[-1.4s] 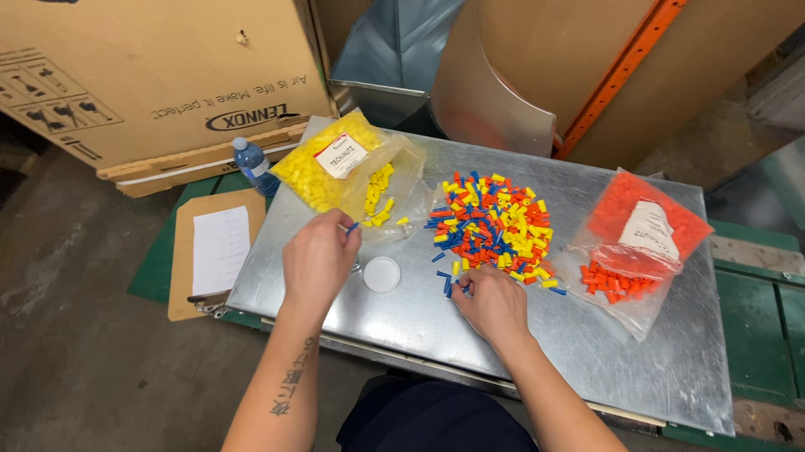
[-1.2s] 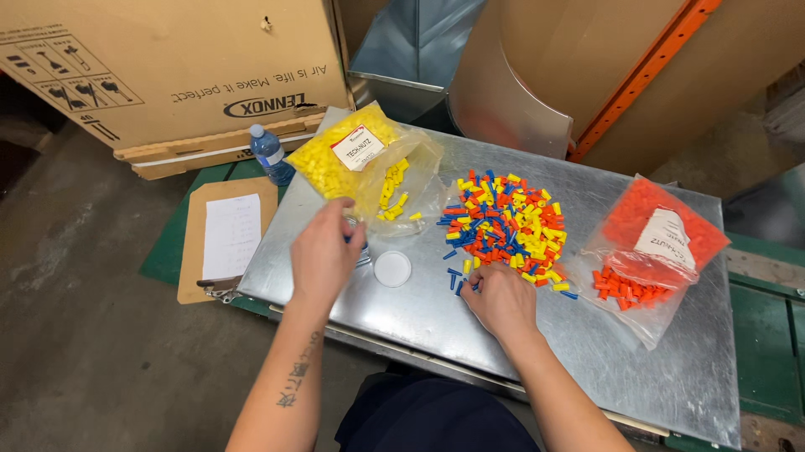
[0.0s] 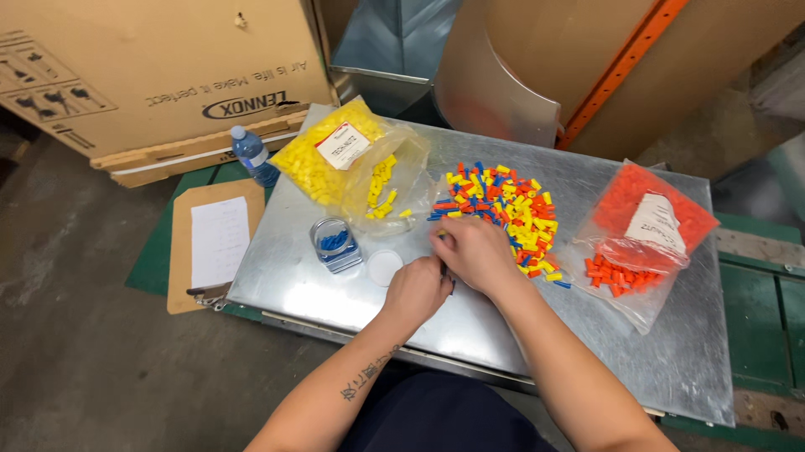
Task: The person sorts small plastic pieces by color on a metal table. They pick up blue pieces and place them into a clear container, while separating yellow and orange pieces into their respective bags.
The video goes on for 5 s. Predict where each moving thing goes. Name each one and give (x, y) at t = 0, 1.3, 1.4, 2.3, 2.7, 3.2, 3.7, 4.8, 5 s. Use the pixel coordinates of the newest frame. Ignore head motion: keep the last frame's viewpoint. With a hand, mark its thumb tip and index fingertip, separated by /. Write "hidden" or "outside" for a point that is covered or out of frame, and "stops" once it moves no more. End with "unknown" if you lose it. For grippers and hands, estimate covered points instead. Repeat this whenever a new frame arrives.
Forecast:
left hand: (446, 279)/(436, 279) (442, 253)/(434, 247) (438, 263)/(431, 260) (362, 229)/(355, 221) (438, 216)/(437, 206) (438, 222)/(431, 215) (367, 273)/(363, 267) (447, 241)/(448, 234) (448, 235)/(440, 228)
right hand: (439, 241)/(435, 237) (444, 232)/(450, 231) (401, 224)/(404, 222) (449, 261)/(456, 253) (456, 274)/(456, 268) (479, 237)/(479, 230) (336, 216)/(334, 207) (472, 273)/(476, 271) (462, 266)/(471, 260)

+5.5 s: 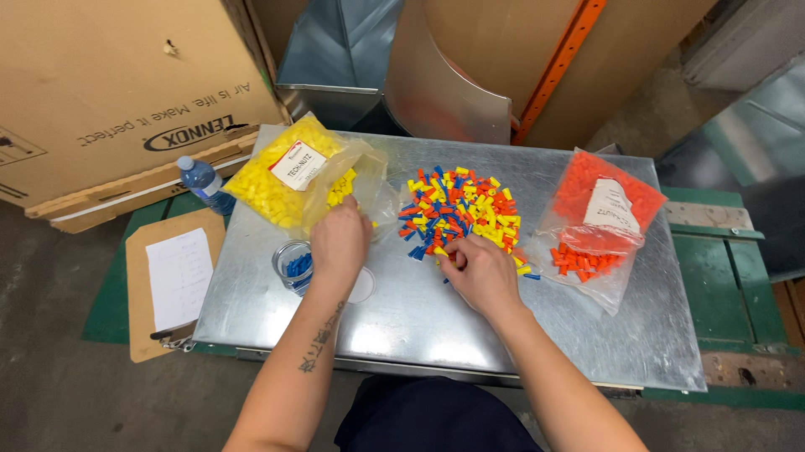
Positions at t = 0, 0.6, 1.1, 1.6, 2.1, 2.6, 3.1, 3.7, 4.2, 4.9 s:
blue wire nut: hidden (413, 250) (418, 256) (327, 246) hidden hidden hidden hidden hidden hidden
blue wire nut: hidden hidden hidden (410, 262) (410, 262) (376, 273) (279, 270) hidden hidden hidden
left hand: (364, 221)/(355, 214) (411, 257)/(403, 252) (414, 261)/(407, 257) (331, 256)/(326, 250) (398, 274)/(395, 259) (374, 281)/(365, 282) (292, 271)/(277, 262) (425, 265)/(420, 256) (416, 266)/(409, 259) (289, 285)/(285, 279)
right hand: (443, 261)/(450, 255) (408, 214)/(401, 214) (433, 246)/(425, 234) (432, 246)/(433, 236) (442, 240)/(442, 233) (339, 244)/(337, 236) (356, 244)/(352, 239) (434, 243)/(435, 237) (380, 208)/(374, 198) (386, 232)/(382, 229)

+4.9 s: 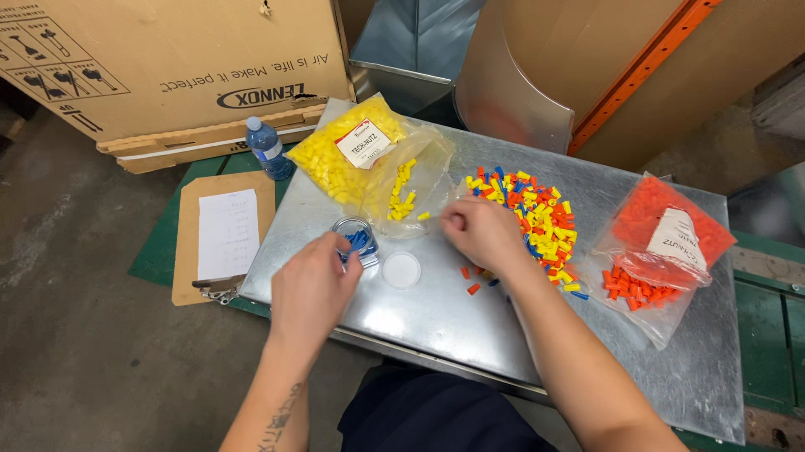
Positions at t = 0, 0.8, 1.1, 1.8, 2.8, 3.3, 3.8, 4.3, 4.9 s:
orange wire nut: (473, 289) (473, 289) (473, 289) (473, 289) (473, 289) (523, 292) hidden hidden hidden
left hand: (352, 260)/(348, 254) (462, 239)/(458, 232) (462, 242)/(458, 236) (378, 252)/(374, 253) (467, 276)/(471, 270) (524, 300)/(526, 293) (620, 290)/(623, 284) (511, 304)/(517, 290) (490, 293)/(488, 285)
right hand: (448, 225)/(444, 222) (506, 253)/(508, 251) (503, 251)/(506, 250) (385, 234)/(390, 229) (530, 289)/(529, 275) (559, 287)/(561, 279) (634, 326)/(642, 317) (600, 311)/(599, 302) (584, 283)/(585, 283)

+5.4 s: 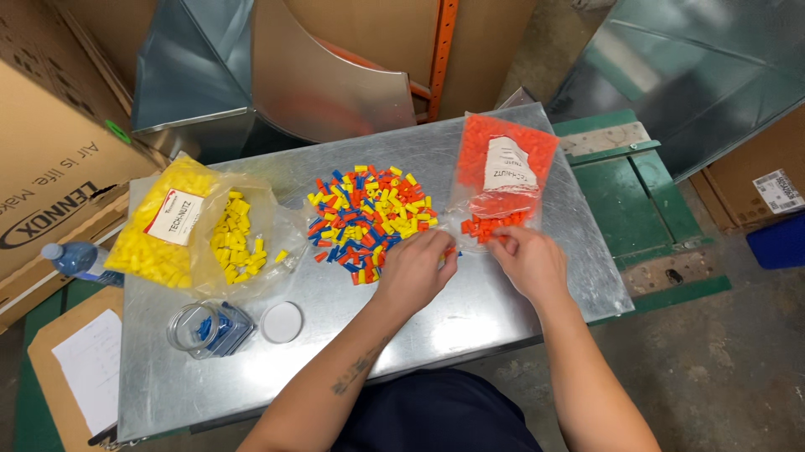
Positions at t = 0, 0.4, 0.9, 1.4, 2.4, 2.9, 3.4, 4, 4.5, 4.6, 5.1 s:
orange wire nut: hidden hidden (437, 235) (461, 226) hidden hidden hidden hidden hidden hidden hidden
orange wire nut: hidden hidden hidden (353, 279) (361, 298) hidden hidden hidden hidden hidden hidden
orange wire nut: hidden hidden hidden hidden hidden hidden hidden hidden (450, 236) (477, 228) hidden
left hand: (453, 255)/(450, 249) (439, 260)/(440, 249) (346, 288)/(341, 279) (354, 290)/(349, 278) (367, 305)/(366, 295) (465, 238)/(467, 234) (388, 286)/(388, 271) (357, 278)/(351, 261) (370, 273)/(360, 264) (389, 269)/(379, 258) (462, 259)/(461, 242)
right hand: (491, 246)/(496, 238) (471, 277)/(462, 266) (444, 241)/(440, 233) (466, 241)/(464, 229) (440, 272)/(441, 257) (513, 250)/(516, 234) (465, 272)/(462, 263) (417, 256)/(424, 249) (454, 248)/(457, 241) (480, 241)/(481, 232) (489, 288)/(490, 278)

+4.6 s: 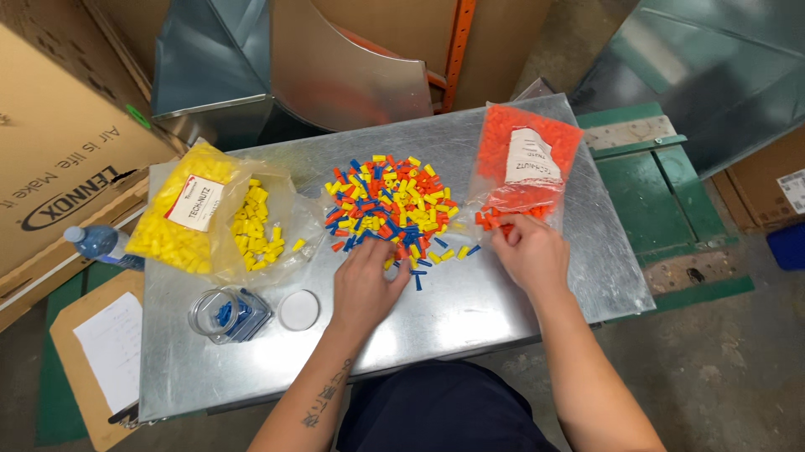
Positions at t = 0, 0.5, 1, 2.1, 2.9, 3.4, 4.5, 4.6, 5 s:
blue wire nut: hidden hidden hidden hidden hidden (393, 313) (297, 312) (230, 322) hidden
left hand: (405, 261)/(395, 250) (480, 253)/(478, 235) (364, 279)/(355, 271) (352, 276)/(345, 270) (396, 274)/(408, 261) (397, 268)/(394, 254) (300, 323)/(298, 313) (236, 331)/(233, 321) (352, 298)/(348, 278)
right hand: (498, 235)/(499, 226) (506, 283)/(507, 273) (413, 276)/(404, 269) (325, 228)/(311, 214) (499, 236)/(498, 222) (448, 272)/(446, 261) (386, 270)/(388, 262) (406, 278)/(412, 273) (419, 290)/(423, 287)

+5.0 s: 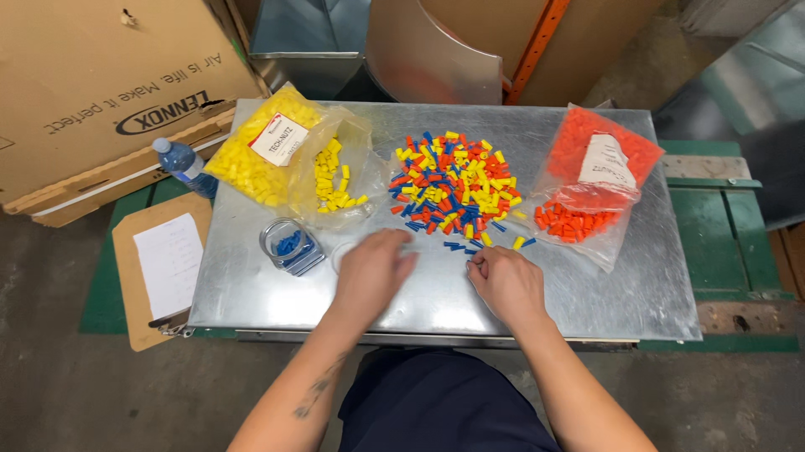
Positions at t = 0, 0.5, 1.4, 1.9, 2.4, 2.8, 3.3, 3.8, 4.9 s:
blue wire nut: hidden hidden hidden (409, 225) (325, 227) (268, 264) hidden hidden hidden
blue wire nut: hidden hidden hidden (456, 247) (413, 228) (284, 240) hidden hidden hidden
left hand: (413, 259)/(412, 240) (431, 249)/(429, 242) (377, 293)/(373, 292) (406, 235)/(404, 225) (321, 242)/(316, 236) (279, 256)/(277, 261) (406, 236)/(407, 222) (399, 229)/(394, 226) (414, 251)/(408, 241)
right hand: (473, 269)/(477, 267) (506, 280)/(510, 278) (323, 237)/(320, 230) (478, 265)/(476, 256) (420, 234)/(423, 230) (292, 239)/(291, 232) (452, 251)/(450, 238) (456, 247)/(455, 239) (474, 248)/(477, 238)

